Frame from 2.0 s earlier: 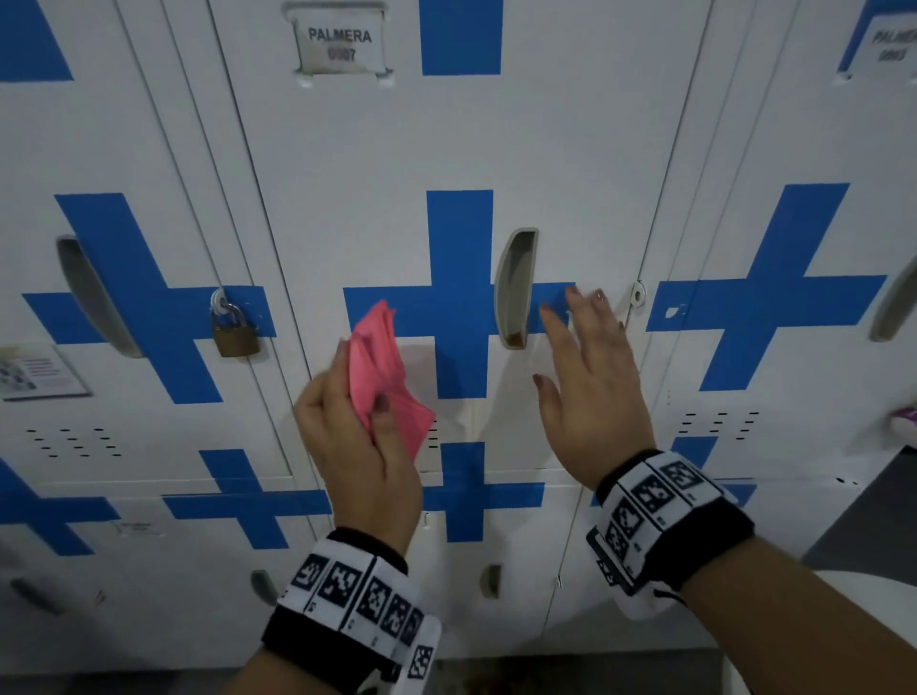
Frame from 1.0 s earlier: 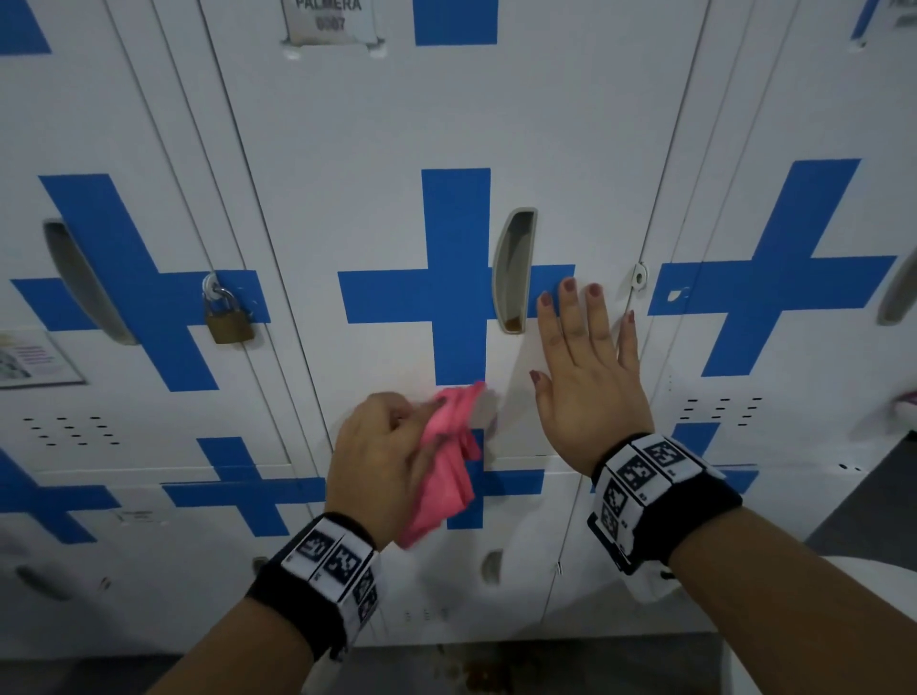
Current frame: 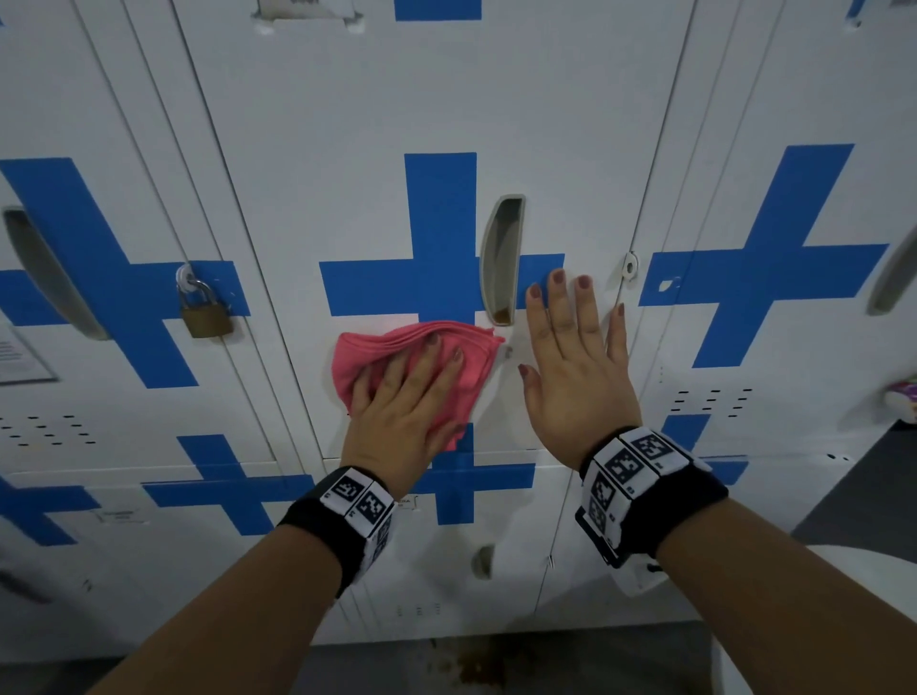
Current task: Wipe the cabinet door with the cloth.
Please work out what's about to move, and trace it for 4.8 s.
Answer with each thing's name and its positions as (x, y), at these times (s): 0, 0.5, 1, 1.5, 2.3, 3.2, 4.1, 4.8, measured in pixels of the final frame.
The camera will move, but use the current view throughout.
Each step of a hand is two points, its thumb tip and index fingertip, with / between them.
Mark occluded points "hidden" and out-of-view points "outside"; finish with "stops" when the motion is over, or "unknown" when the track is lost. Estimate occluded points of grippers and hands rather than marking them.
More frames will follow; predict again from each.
pink cloth: (415, 365) (430, 396) (406, 400) (397, 389) (429, 426) (408, 405) (479, 425) (410, 334)
left hand: (457, 415)/(451, 354) (418, 450)/(466, 419) (408, 440)/(438, 413) (425, 444)/(419, 364) (451, 407)/(388, 419) (416, 428)/(394, 397) (507, 437)/(457, 409) (421, 362)/(405, 314)

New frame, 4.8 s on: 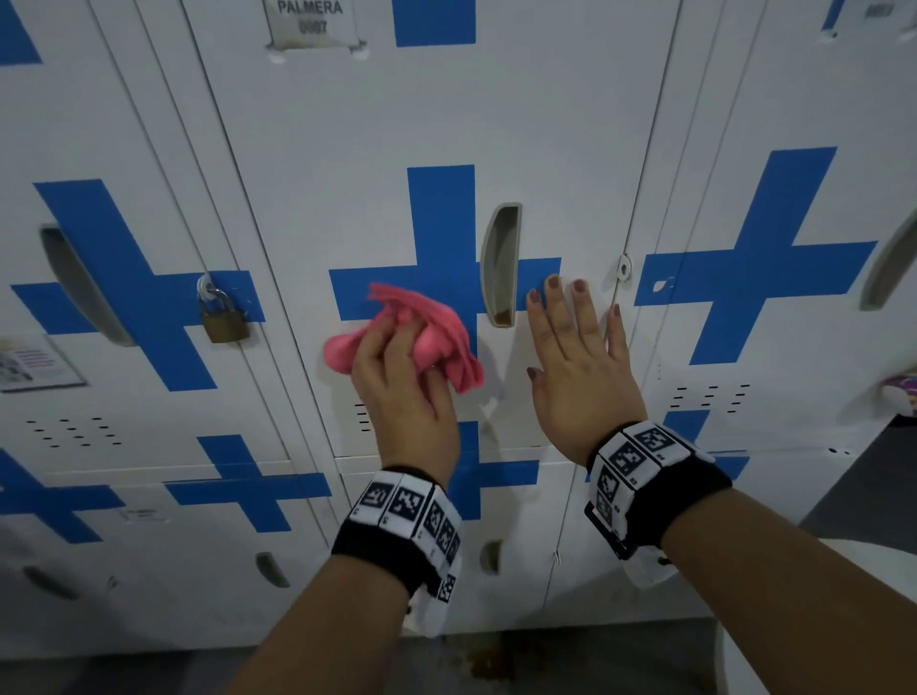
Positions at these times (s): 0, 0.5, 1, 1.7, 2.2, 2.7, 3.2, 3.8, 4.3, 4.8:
pink cloth: (415, 337) (445, 388) (445, 426) (515, 433) (482, 440) (406, 443) (400, 320) (448, 363) (486, 378) (545, 420)
left hand: (426, 363)/(410, 318) (457, 430)/(483, 382) (441, 458)/(470, 449) (492, 471)/(541, 445) (433, 477)/(495, 449) (366, 494)/(424, 458) (419, 371)/(412, 310) (485, 423)/(506, 348) (504, 413)/(527, 387) (541, 445)/(538, 377)
right hand: (538, 367)/(541, 292) (535, 368)/(540, 293) (541, 366)/(541, 293) (540, 369)/(540, 293) (541, 367)/(541, 293) (538, 366)/(540, 293) (538, 368)/(540, 293) (538, 368)/(537, 293) (551, 371)/(536, 303) (527, 389)/(514, 389)

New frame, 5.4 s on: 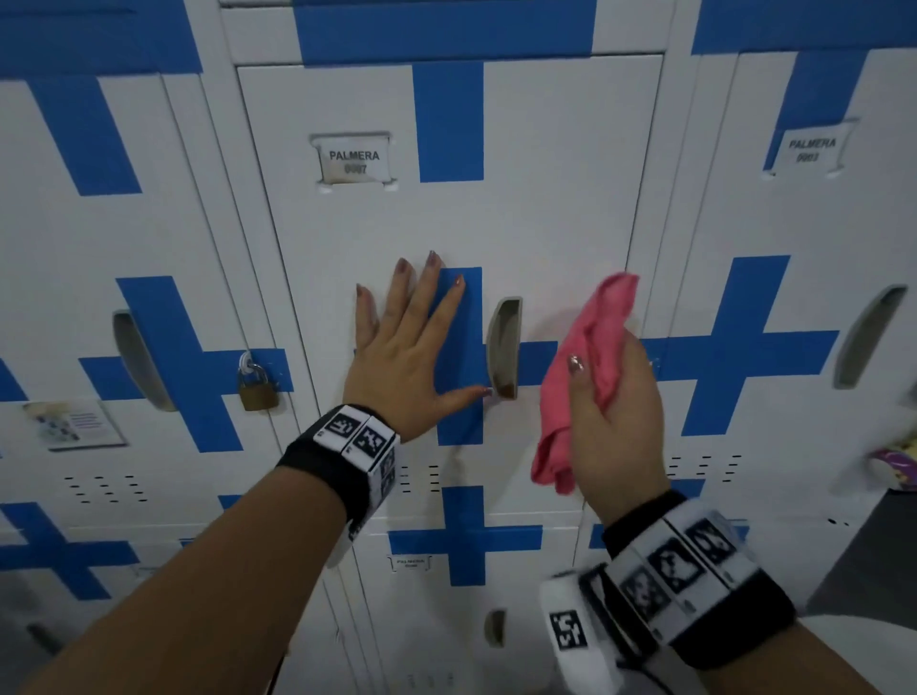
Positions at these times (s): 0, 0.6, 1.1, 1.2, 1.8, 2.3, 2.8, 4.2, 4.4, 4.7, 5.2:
pink cloth: (585, 373) (531, 332) (531, 335) (531, 336) (519, 353) (525, 347) (527, 367) (514, 388) (512, 421) (505, 419) (530, 395)
right hand: (581, 346)/(574, 327) (492, 391)/(498, 330) (490, 381)/(495, 324) (492, 381)/(492, 327) (481, 373)/(499, 296) (498, 390)/(492, 347) (507, 410)/(485, 372) (502, 405)/(496, 404) (512, 394)/(491, 365) (487, 396)/(488, 347) (504, 422)/(502, 365)

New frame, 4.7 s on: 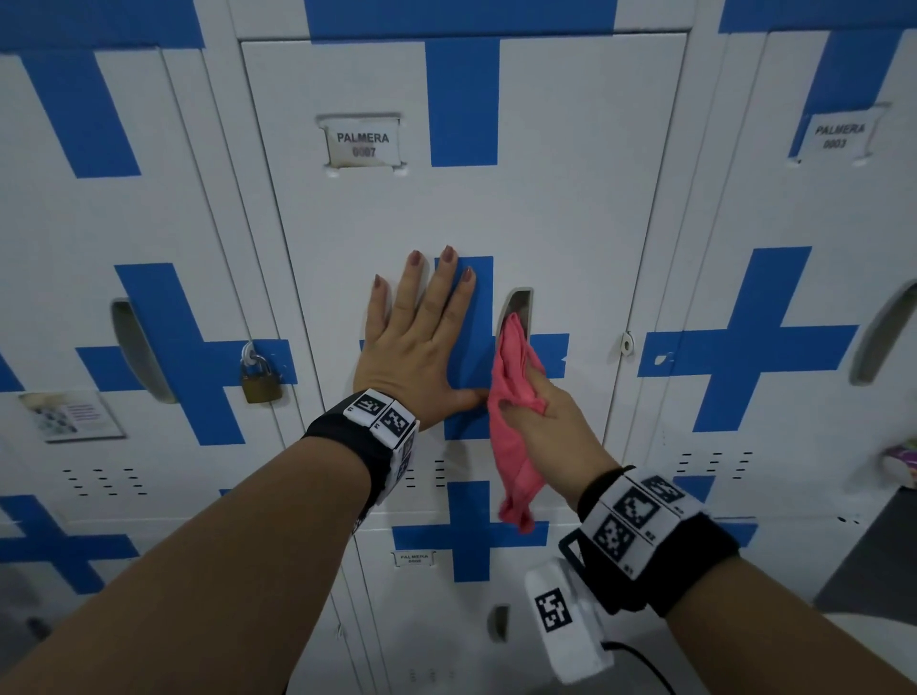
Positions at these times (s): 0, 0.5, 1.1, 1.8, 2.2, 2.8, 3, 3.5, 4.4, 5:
pink cloth: (514, 413) (540, 388) (517, 449) (475, 396) (507, 415) (524, 440) (530, 458) (542, 471) (490, 425) (509, 419)
left hand: (493, 389)/(458, 266) (499, 388)/(461, 265) (497, 387)/(461, 267) (469, 347)/(462, 269) (495, 383)/(460, 269) (499, 389)/(459, 266) (501, 389)/(461, 267) (501, 385)/(461, 269) (434, 366)/(445, 342) (489, 365)/(496, 354)
right hand: (497, 389)/(497, 338) (513, 416)/(510, 358) (512, 396)/(499, 391) (475, 345)/(509, 293) (492, 407)/(505, 333) (508, 392)/(510, 384) (507, 388)/(510, 380) (535, 405)/(520, 397) (559, 327)/(546, 303) (578, 352)/(583, 260)

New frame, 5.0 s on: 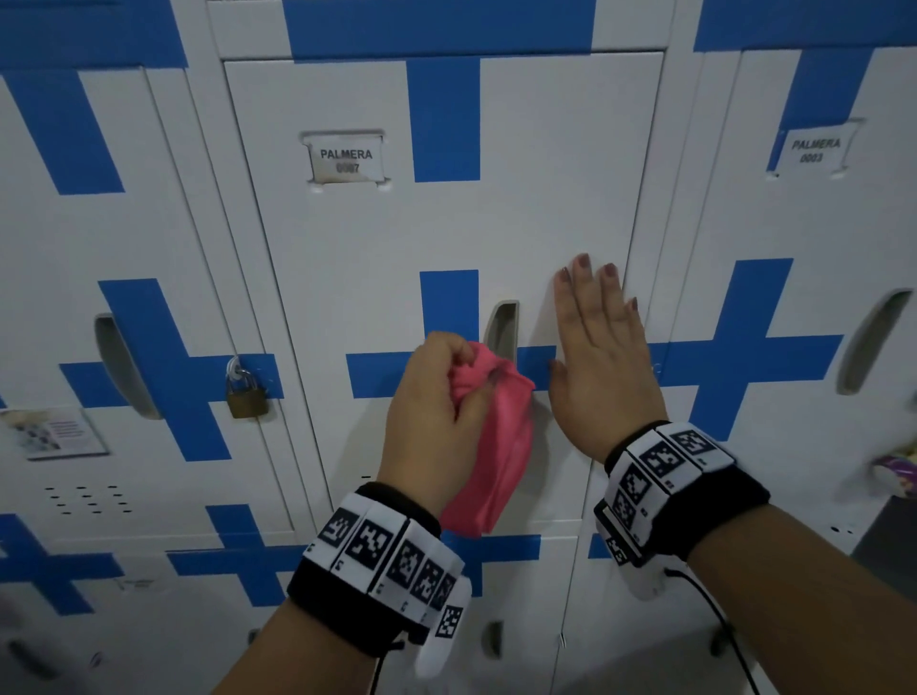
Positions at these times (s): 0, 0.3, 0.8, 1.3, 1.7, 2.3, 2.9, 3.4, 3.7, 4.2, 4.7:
pink cloth: (494, 433) (529, 407) (506, 379) (513, 365) (514, 381) (518, 415) (513, 424) (513, 426) (509, 417) (511, 366) (514, 402)
left hand: (474, 378)/(481, 368) (524, 361)/(527, 332) (490, 345)/(497, 319) (495, 377)/(506, 308) (489, 392)/(506, 321) (481, 416)/(505, 363) (485, 413)/(496, 377) (484, 393)/(495, 390) (488, 387)/(496, 373) (494, 367)/(502, 309) (492, 403)/(488, 358)
right hand: (565, 364)/(568, 273) (535, 356)/(567, 275) (561, 358)/(569, 275) (557, 359)/(568, 273) (565, 366)/(569, 274) stops

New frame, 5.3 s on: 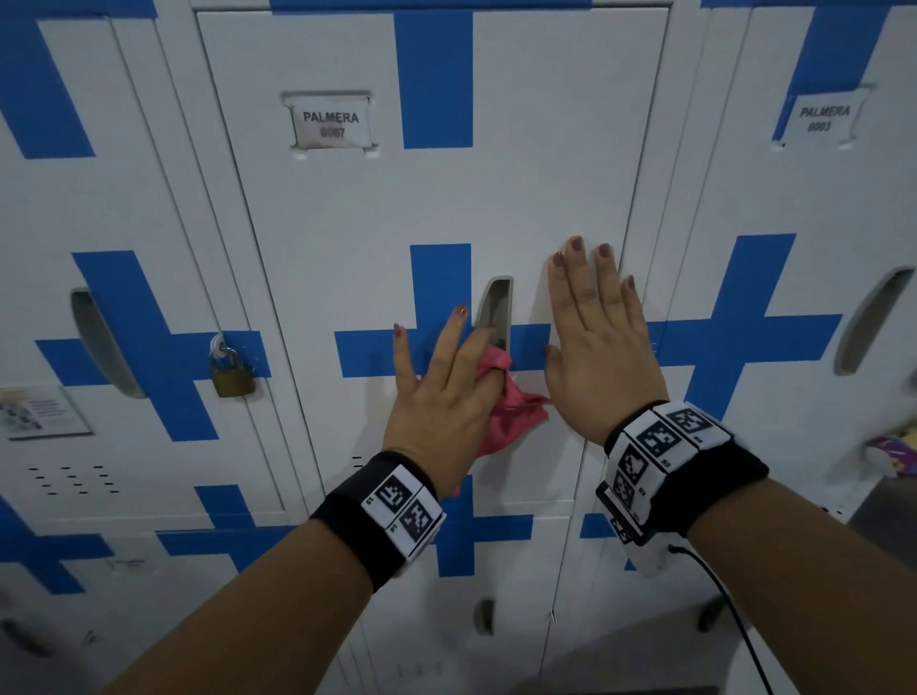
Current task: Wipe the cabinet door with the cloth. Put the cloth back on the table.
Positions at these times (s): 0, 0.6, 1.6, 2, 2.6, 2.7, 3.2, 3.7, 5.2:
pink cloth: (506, 404) (509, 406) (507, 361) (499, 412) (452, 353) (458, 370) (469, 421) (498, 447) (452, 430)
left hand: (508, 385)/(488, 370) (481, 376)/(485, 362) (511, 381)/(529, 330) (479, 435)/(520, 392) (455, 385)/(455, 321) (460, 403)/(468, 338) (449, 473)/(485, 399) (475, 483)/(522, 456) (433, 400)/(446, 375)
right hand: (559, 345)/(563, 258) (559, 347)/(561, 258) (551, 338)/(562, 260) (558, 348)/(562, 259) (559, 346)/(561, 259) (559, 348)/(561, 259) (559, 346)/(561, 259) (559, 346)/(562, 258) (524, 359)/(539, 298)

